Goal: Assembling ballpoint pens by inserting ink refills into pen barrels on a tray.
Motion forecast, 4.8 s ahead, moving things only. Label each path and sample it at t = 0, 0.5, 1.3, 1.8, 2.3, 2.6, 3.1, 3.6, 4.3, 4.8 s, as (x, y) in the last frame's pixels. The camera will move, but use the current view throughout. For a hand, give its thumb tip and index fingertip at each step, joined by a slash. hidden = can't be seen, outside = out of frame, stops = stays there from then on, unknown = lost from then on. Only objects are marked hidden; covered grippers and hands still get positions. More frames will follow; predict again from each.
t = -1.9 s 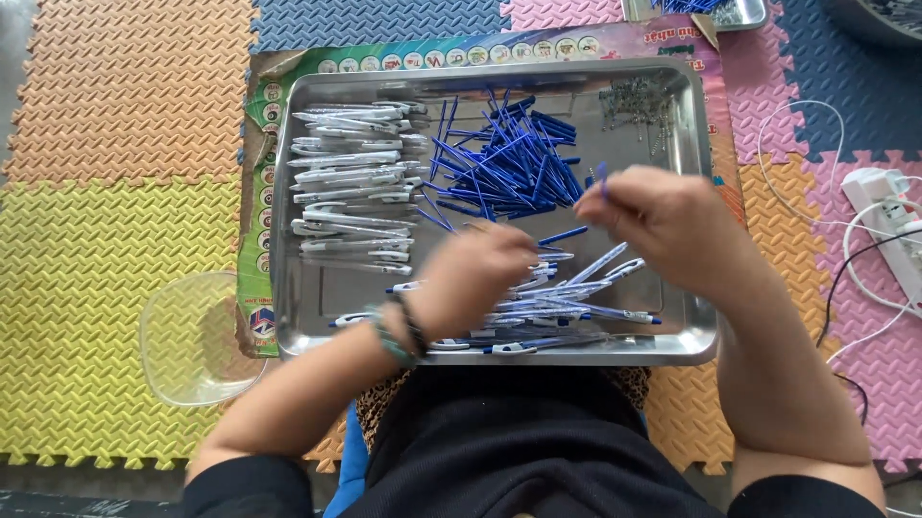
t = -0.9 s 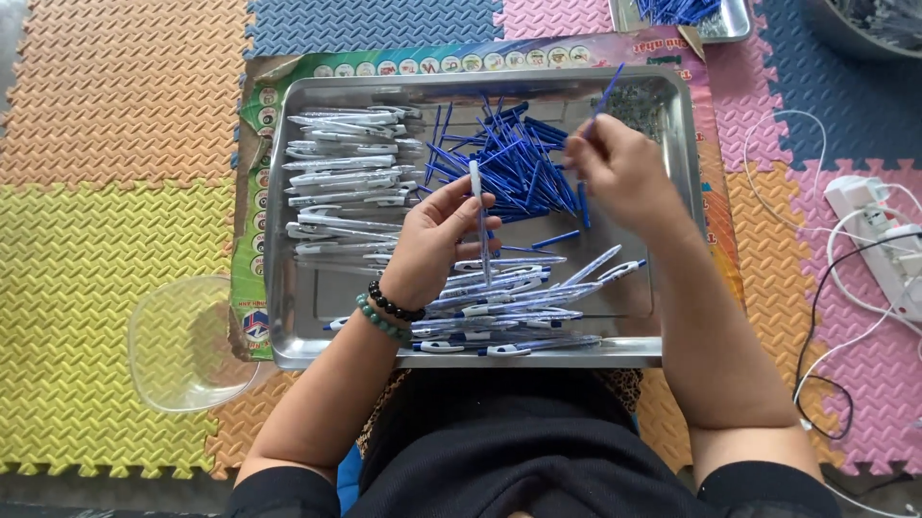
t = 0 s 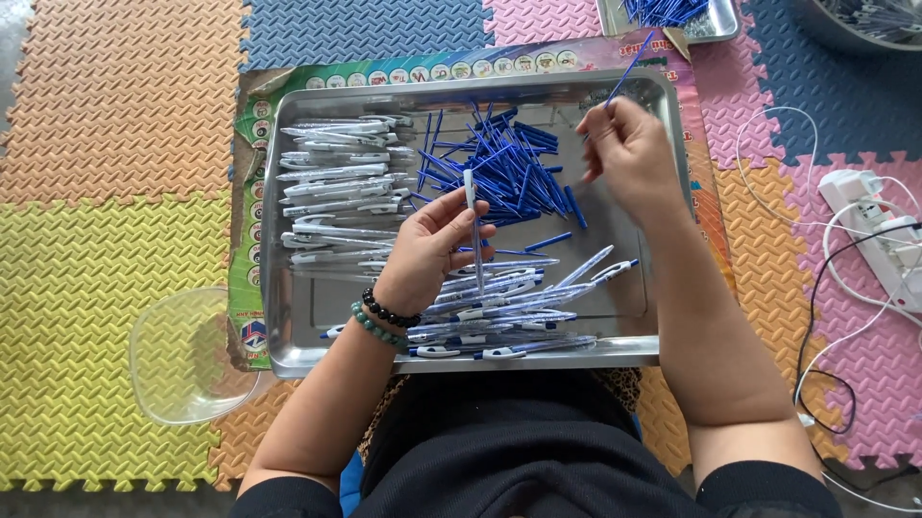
blue ink refill: (622, 79) (541, 188) (536, 198) (523, 213) hidden hidden hidden hidden hidden hidden
white and clear pen barrel: (474, 230) (476, 229) (479, 231) (477, 228) (481, 233) (494, 247) (496, 258) (503, 291) (494, 269) (462, 249)
blue ink refill: hidden hidden hidden hidden hidden hidden (531, 185) (531, 195) (500, 206) (509, 202)
left hand: (468, 214)/(475, 190) (471, 219)/(477, 188) (474, 223)/(479, 189) (472, 220)/(473, 188) (476, 223)/(480, 190) (493, 242)/(501, 207) (497, 250)/(509, 216) (507, 276)/(522, 214) (491, 255)/(499, 201) (467, 226)/(485, 212)
right hand: (588, 112)/(579, 132) (486, 211)/(489, 200) (480, 218)/(485, 206) (476, 217)/(483, 209) (505, 199)/(512, 160) (505, 176)/(515, 191) (582, 113)/(566, 115) (561, 123)/(541, 127) (499, 184)/(491, 195) (524, 163)/(515, 179)

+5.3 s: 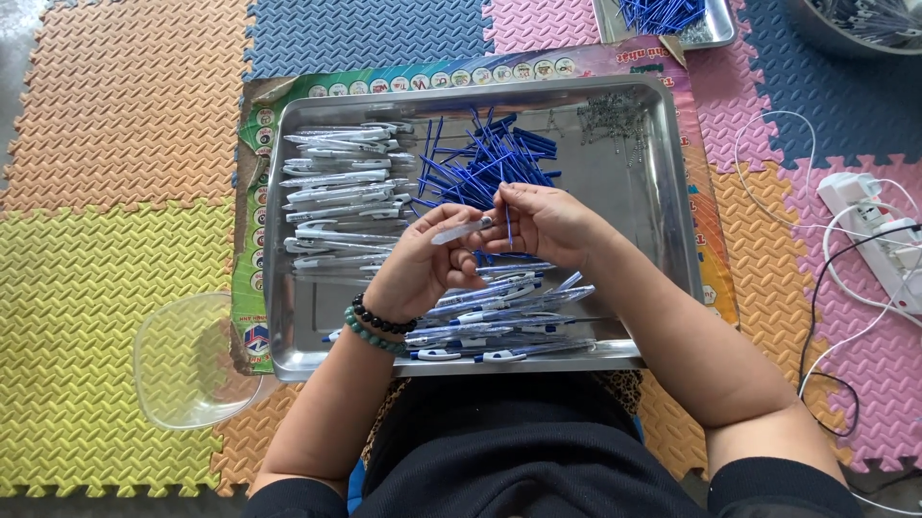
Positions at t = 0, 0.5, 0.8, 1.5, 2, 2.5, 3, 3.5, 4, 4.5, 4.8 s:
white and clear pen barrel: (461, 232) (325, 216) hidden hidden hidden hidden hidden hidden hidden hidden hidden
blue ink refill: (509, 219) (627, 109) (625, 109) (619, 105) (616, 105) (574, 124) (547, 159) (524, 189) (521, 193) (518, 196) (516, 201)
white and clear pen barrel: hidden (499, 265) (499, 265) (499, 265) (499, 265) (490, 259) (478, 215) (475, 238) stops
left hand: (456, 213)/(475, 211) (310, 204)/(308, 201) (335, 219)/(325, 206) (348, 234)/(335, 228) (381, 248)/(382, 246) (459, 275)/(459, 267) (448, 192)/(458, 176) (458, 208)/(465, 179) stops
right hand: (508, 180)/(504, 200) (633, 91)/(622, 96) (630, 89)/(615, 102) (619, 92)/(605, 102) (619, 91)/(596, 111) (542, 153)/(542, 132) (506, 185)/(514, 177) (478, 213)/(484, 201) (477, 215)/(479, 205) (476, 221)/(481, 208) (475, 223)/(479, 211)

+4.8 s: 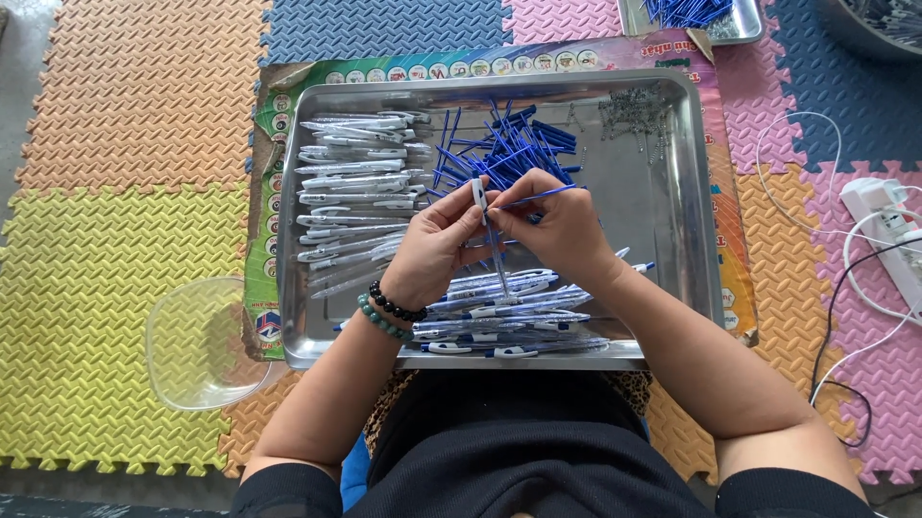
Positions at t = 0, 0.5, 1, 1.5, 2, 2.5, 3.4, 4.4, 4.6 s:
white and clear pen barrel: (491, 236) (489, 239) (495, 249) (489, 255) (487, 257) (487, 260) (484, 269) (447, 238) (434, 234)
left hand: (474, 210)/(480, 178) (475, 207)/(482, 182) (493, 223)/(501, 198) (492, 232)/(503, 207) (492, 227)/(505, 207) (495, 233)/(506, 209) (491, 235)/(504, 201) (467, 206)/(481, 204) (464, 206)/(473, 205)
right hand: (492, 218)/(497, 206) (490, 212)/(492, 193) (512, 181)/(513, 188) (515, 187)/(514, 195) (520, 187)/(508, 185) (516, 190)/(513, 197) (561, 137)/(558, 129) (518, 180)/(507, 191) (527, 175)/(518, 185)

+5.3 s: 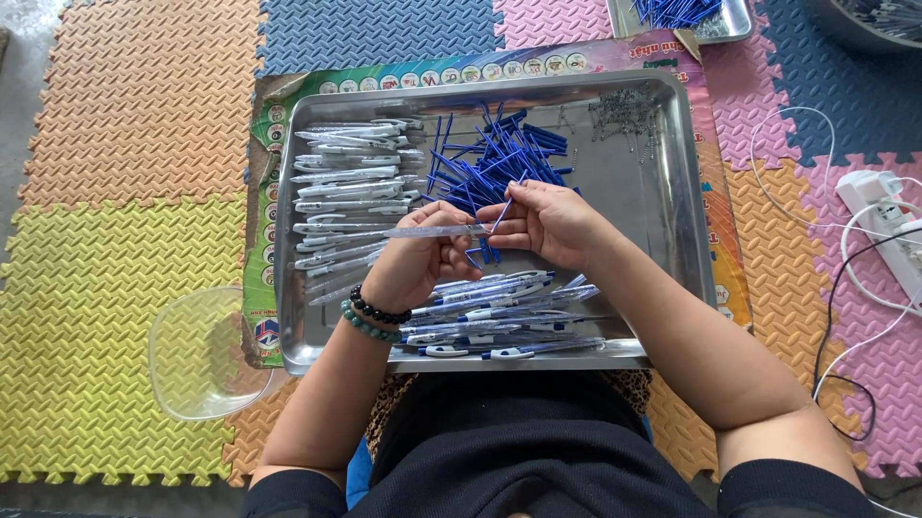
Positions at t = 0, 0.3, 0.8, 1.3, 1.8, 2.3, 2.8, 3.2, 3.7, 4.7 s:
white and clear pen barrel: (425, 232) (434, 240) (428, 234) (363, 199) hidden hidden hidden hidden hidden hidden
blue ink refill: (506, 207) (510, 205) (489, 199) (538, 169) (591, 136) (647, 101) (577, 148) (550, 163) (518, 183) (535, 190)
white and clear pen barrel: hidden hidden hidden (450, 287) (450, 287) (451, 282) (447, 284) (475, 226) (489, 246) (486, 232)
left hand: (458, 217)/(466, 217) (460, 220)/(467, 219) (449, 208)/(459, 206) (311, 203)/(314, 187) (358, 256)/(358, 243) (414, 301)/(417, 292) (418, 305)/(414, 296) (461, 220)/(463, 203) (468, 201)/(482, 193) (490, 235)/(477, 176)
right hand: (518, 184)/(515, 194) (521, 179)/(517, 190) (493, 209)/(483, 213) (506, 227)/(504, 218) (524, 206)/(530, 198) (636, 104)/(622, 102) (556, 150)/(565, 148) (543, 163)/(532, 168) (508, 192)/(502, 190) (491, 215)/(500, 203)

